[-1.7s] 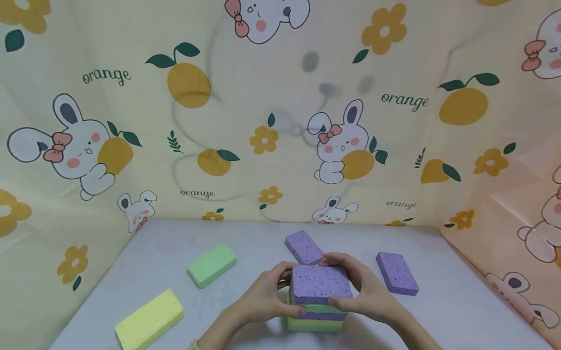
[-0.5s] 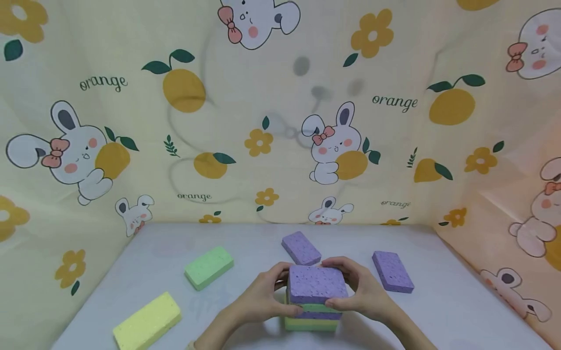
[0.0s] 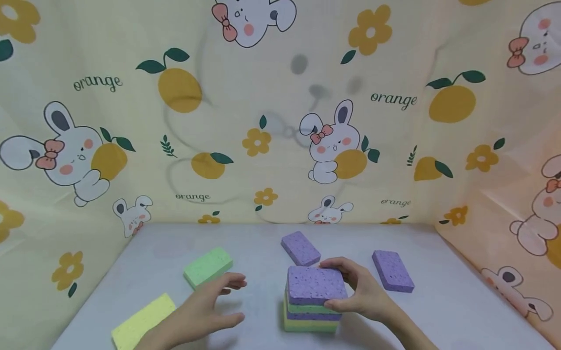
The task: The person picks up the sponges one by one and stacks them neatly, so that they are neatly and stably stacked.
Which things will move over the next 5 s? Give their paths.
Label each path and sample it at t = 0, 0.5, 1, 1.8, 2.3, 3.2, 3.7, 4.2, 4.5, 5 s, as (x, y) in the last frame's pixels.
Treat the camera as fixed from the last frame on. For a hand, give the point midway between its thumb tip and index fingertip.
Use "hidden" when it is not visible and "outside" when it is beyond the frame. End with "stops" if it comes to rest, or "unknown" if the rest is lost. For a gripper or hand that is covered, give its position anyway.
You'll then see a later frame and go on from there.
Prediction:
yellow sponge: (144, 322) (144, 322) (144, 322) (150, 322) (151, 321) (155, 312) (153, 315) (156, 314) stops
left hand: (255, 294) (203, 294) (175, 298) (169, 309) (167, 310) (167, 302) (169, 301) (171, 299) (173, 299) (178, 297)

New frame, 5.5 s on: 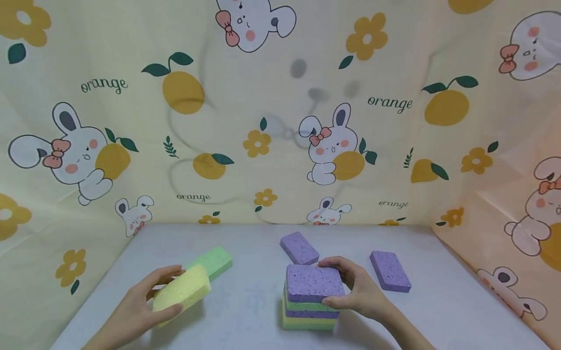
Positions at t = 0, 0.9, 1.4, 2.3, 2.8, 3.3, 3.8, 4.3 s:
yellow sponge: (182, 292) (236, 276) (281, 275) (318, 275) stops
left hand: (193, 285) (244, 275) (289, 273) (324, 269) (320, 270) (313, 269) stops
right hand: (330, 281) (331, 281) (331, 281) (331, 277) (331, 277) (331, 277) (330, 278) (337, 267)

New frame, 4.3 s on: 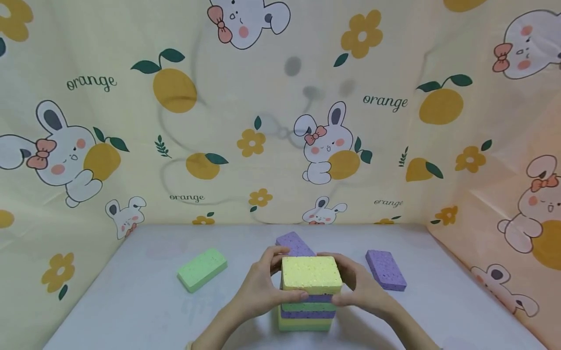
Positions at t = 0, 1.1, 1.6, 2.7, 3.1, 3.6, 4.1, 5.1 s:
purple sponge: (386, 269) (386, 269) (385, 269) (384, 269) (373, 263) (347, 255) (320, 259) (312, 266)
right hand: (333, 268) (389, 258) (395, 267) (396, 268) (392, 263) (370, 252) (341, 253) (330, 256)

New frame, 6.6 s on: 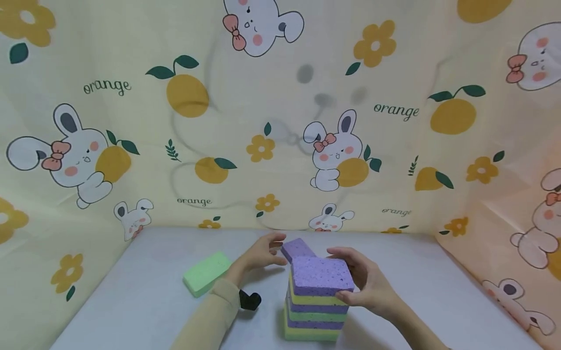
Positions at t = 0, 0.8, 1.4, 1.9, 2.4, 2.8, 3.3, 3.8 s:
purple sponge: (298, 251) (295, 258) (289, 264) (285, 262) (282, 249) (282, 233) (310, 246) (326, 260)
left hand: (294, 247) (295, 258) (294, 260) (284, 258) (273, 247) (270, 235) (292, 246) (309, 254)

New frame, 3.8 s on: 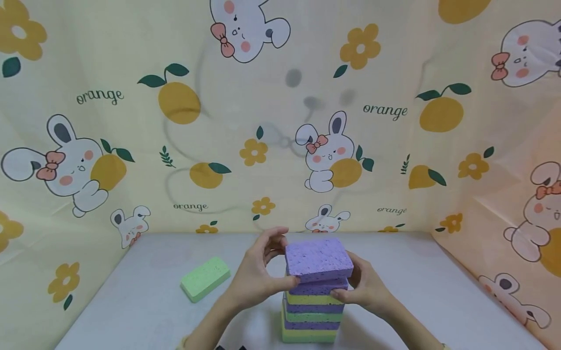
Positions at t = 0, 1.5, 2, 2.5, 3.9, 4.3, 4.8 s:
green sponge: (205, 278) (205, 278) (205, 278) (205, 278) (203, 275) (203, 271) (206, 252)
left hand: (301, 255) (281, 262) (238, 266) (213, 262) (209, 279) (208, 269) (209, 253)

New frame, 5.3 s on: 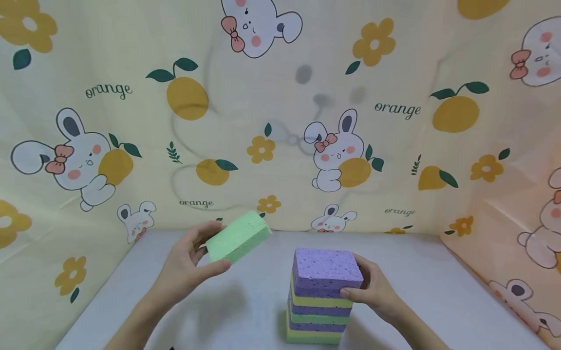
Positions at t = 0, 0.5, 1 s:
green sponge: (238, 238) (315, 246) hidden
left hand: (234, 244) (306, 246) unknown

